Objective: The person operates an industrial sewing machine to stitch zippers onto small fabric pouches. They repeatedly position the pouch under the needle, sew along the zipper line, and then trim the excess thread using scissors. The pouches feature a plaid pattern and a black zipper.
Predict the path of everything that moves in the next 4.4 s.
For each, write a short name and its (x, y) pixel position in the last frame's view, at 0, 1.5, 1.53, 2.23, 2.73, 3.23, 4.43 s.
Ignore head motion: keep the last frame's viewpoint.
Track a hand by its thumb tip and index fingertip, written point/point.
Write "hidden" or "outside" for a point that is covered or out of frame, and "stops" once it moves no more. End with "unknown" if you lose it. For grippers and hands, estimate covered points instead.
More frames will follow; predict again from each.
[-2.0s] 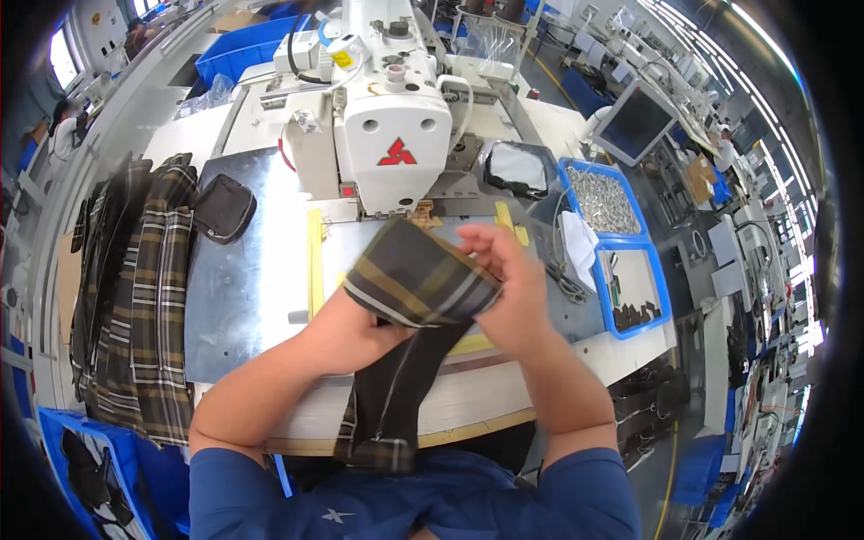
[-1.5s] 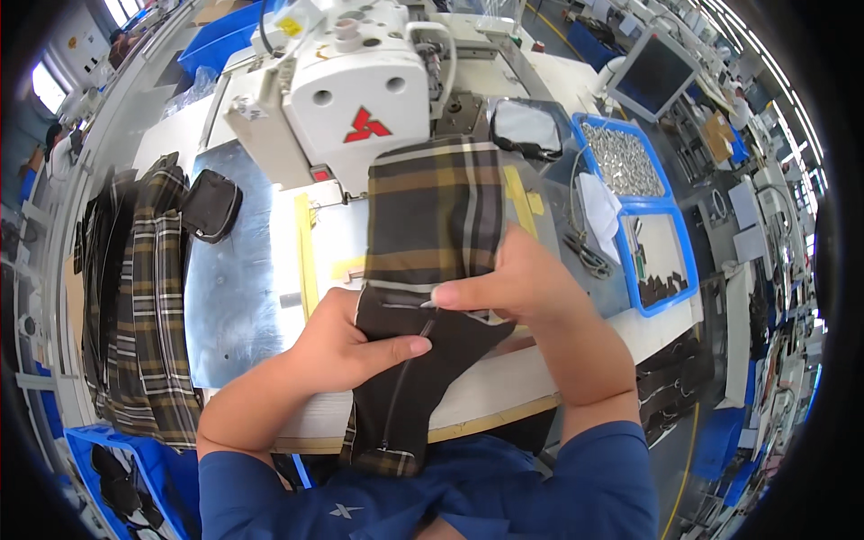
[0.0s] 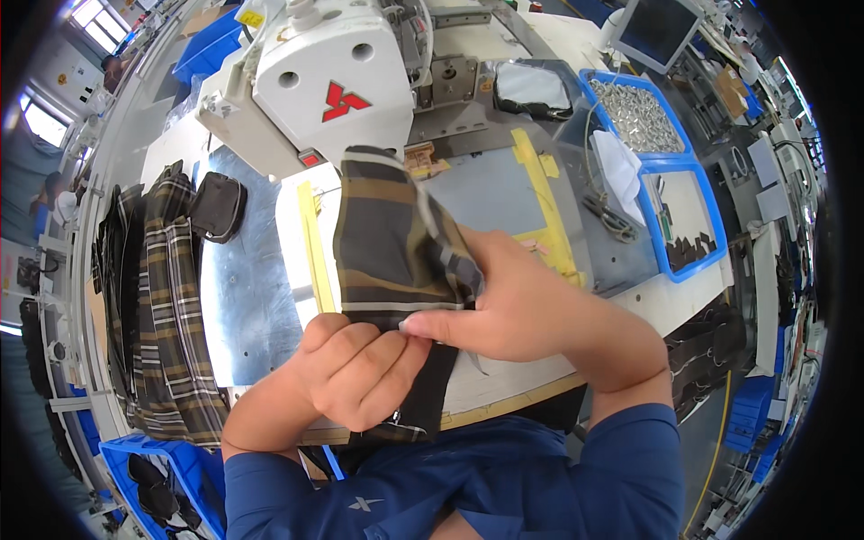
plaid fabric panel with black zippered section: (405, 300) (412, 336) (407, 330) (393, 329) (395, 353) (388, 326) (417, 332)
left hand: (394, 350)/(414, 334) (397, 369)/(396, 380) (400, 371)/(398, 381) (399, 364)/(390, 383) (361, 381)/(347, 349) (379, 365)/(384, 368) (404, 395)/(413, 379)
right hand: (416, 319)/(399, 251) (450, 317)/(426, 302) (448, 327)/(423, 313) (443, 371)/(411, 347) (446, 364)/(434, 350) (441, 376)/(431, 368) (444, 383)/(437, 372)

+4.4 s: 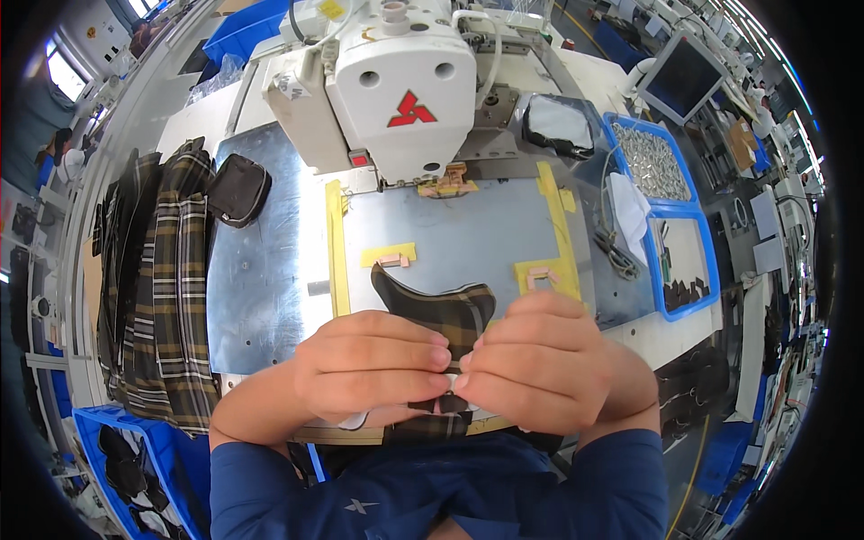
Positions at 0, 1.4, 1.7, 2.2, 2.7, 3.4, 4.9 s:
plaid fabric panel with black zippered section: (452, 337) (468, 305) (468, 298) (469, 305) (466, 303) (465, 304) (475, 298)
left hand: (431, 396)/(443, 381) (464, 285)/(451, 221) stops
right hand: (472, 387)/(470, 375) (463, 209)/(472, 207) (472, 222)/(478, 200) (462, 259)/(461, 224) (461, 261)/(462, 225) (460, 261)/(464, 223) (469, 215)/(483, 219)

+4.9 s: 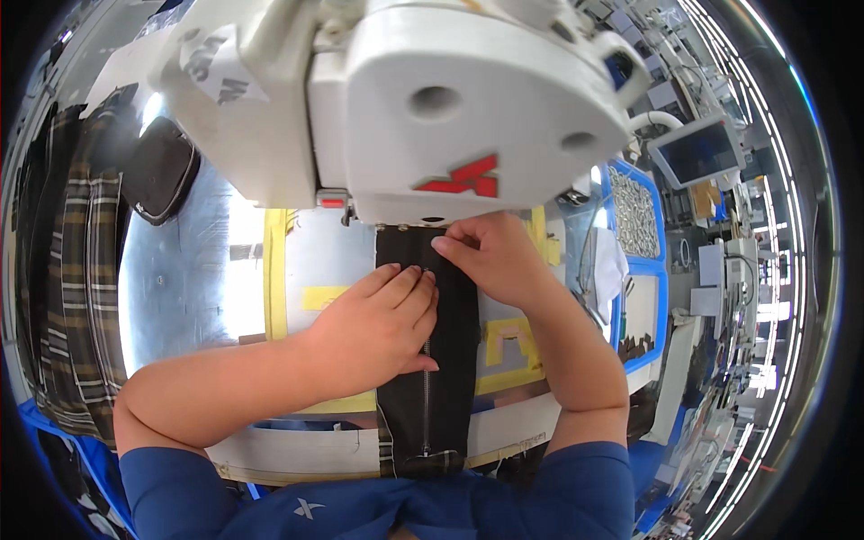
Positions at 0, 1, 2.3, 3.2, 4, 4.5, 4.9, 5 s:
plaid fabric panel with black zippered section: (435, 348) (439, 353) (421, 356) (396, 357) (394, 355) (418, 341) (425, 342) (424, 346)
left hand: (425, 361)/(429, 296) (425, 365)/(431, 299) (418, 322)/(403, 262) (397, 314)/(380, 264) (390, 317)/(380, 257) (408, 330)/(402, 257) (414, 333)/(412, 274) (414, 331)/(413, 277)
right hand: (441, 247)/(454, 252) (440, 269)/(434, 247) (434, 278)/(430, 255) (409, 274)/(405, 245) (404, 277)/(398, 245) (584, 201)/(584, 202) (611, 225)/(617, 227) (615, 220)/(622, 221)

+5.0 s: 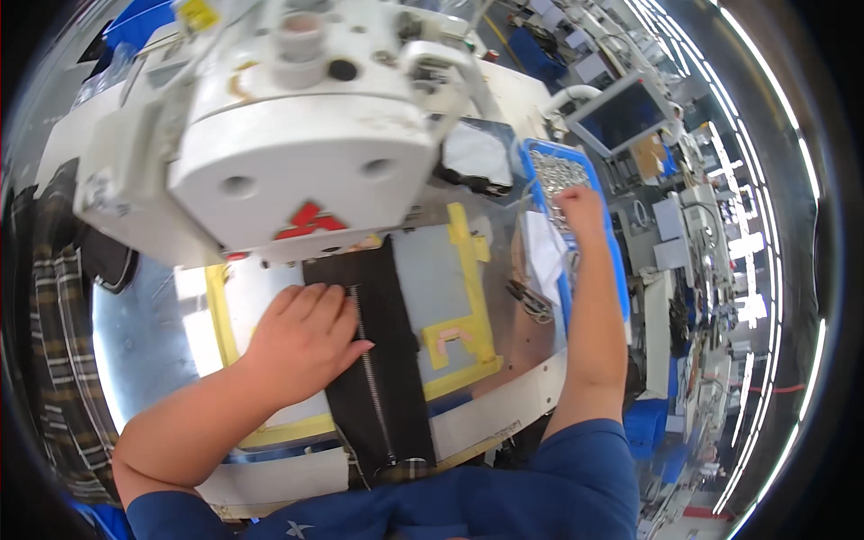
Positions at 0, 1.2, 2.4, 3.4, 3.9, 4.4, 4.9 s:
plaid fabric panel with black zippered section: (371, 362) (380, 375) (373, 355) (351, 373) (351, 373) (348, 379) (346, 381)
left hand: (359, 350)/(347, 300) (367, 364)/(352, 284) (365, 357)/(345, 288) (341, 330)/(314, 286) (341, 334)/(312, 281) (342, 337)/(315, 272) (350, 350)/(310, 271)
right hand: (550, 200)/(557, 200) (366, 263)/(366, 255) (377, 284)/(361, 271) (346, 275)/(340, 273) (348, 280)/(337, 272) (337, 301)/(334, 267) (335, 309)/(332, 265)

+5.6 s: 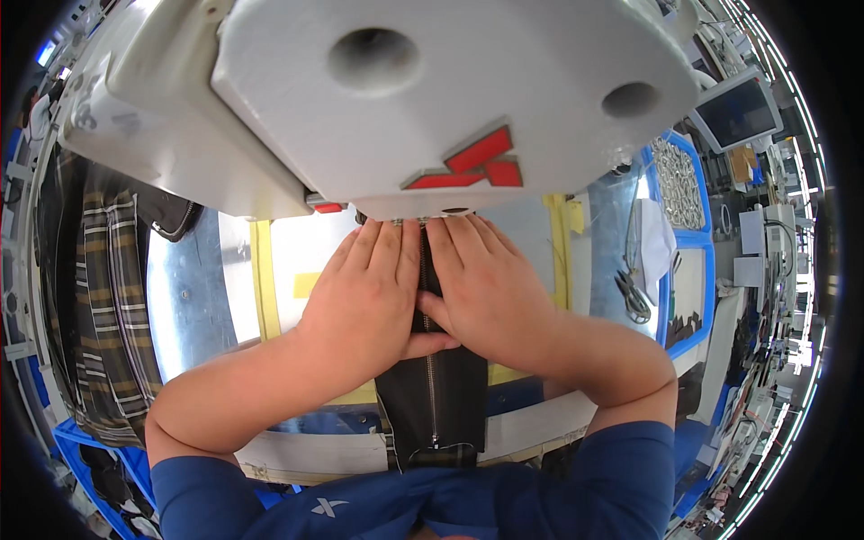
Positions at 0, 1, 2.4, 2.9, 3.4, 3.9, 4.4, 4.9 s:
plaid fabric panel with black zippered section: (431, 367) (429, 369) (415, 334) (432, 413) stops
small black zip pouch with pale lining: (167, 213) (167, 213) (168, 184) (447, 378) (435, 326) (428, 336) (428, 338) (432, 350)
left hand: (442, 338)/(409, 223) (433, 335)/(410, 233) (170, 223)/(165, 223) (394, 292)/(395, 275) (379, 288)/(400, 275) (402, 299)/(410, 276) (404, 299)/(408, 284) (363, 280)/(362, 276)
right hand: (420, 299)/(432, 222) (420, 300)/(432, 225) (425, 265)/(446, 243) (445, 317)/(439, 282) (468, 290)/(458, 281) (446, 293)/(452, 286) (441, 296)/(447, 286) (400, 293)/(408, 276)

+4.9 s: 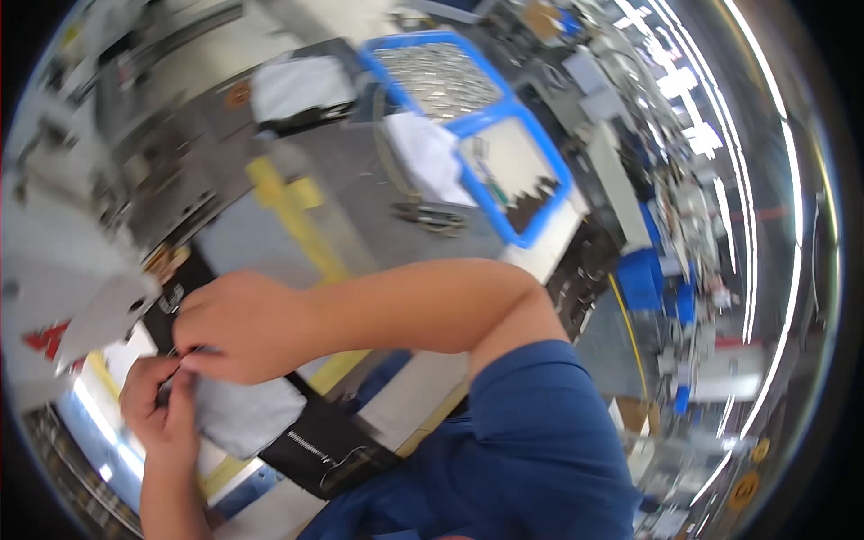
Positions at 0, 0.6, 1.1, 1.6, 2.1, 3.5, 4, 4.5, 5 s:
small black zip pouch with pale lining: (240, 401) (212, 399) (208, 405) (207, 378) (202, 350) (196, 332) (202, 328) (201, 327) (199, 337)
left hand: (180, 371)/(176, 368) (197, 371)/(190, 362) (203, 365)/(199, 358) (177, 327)/(171, 324) (160, 320)/(153, 300) (156, 322)/(148, 298) (162, 337)/(156, 307) (159, 327)/(159, 299) (158, 358)/(146, 327)
right hand: (197, 368)/(197, 349) (208, 356)/(204, 349) (214, 349)/(213, 344) (198, 301)/(200, 295) (188, 266)/(198, 262) (195, 258)/(209, 249) (197, 255)/(211, 249) (201, 255)/(214, 250) (190, 261)/(203, 254)

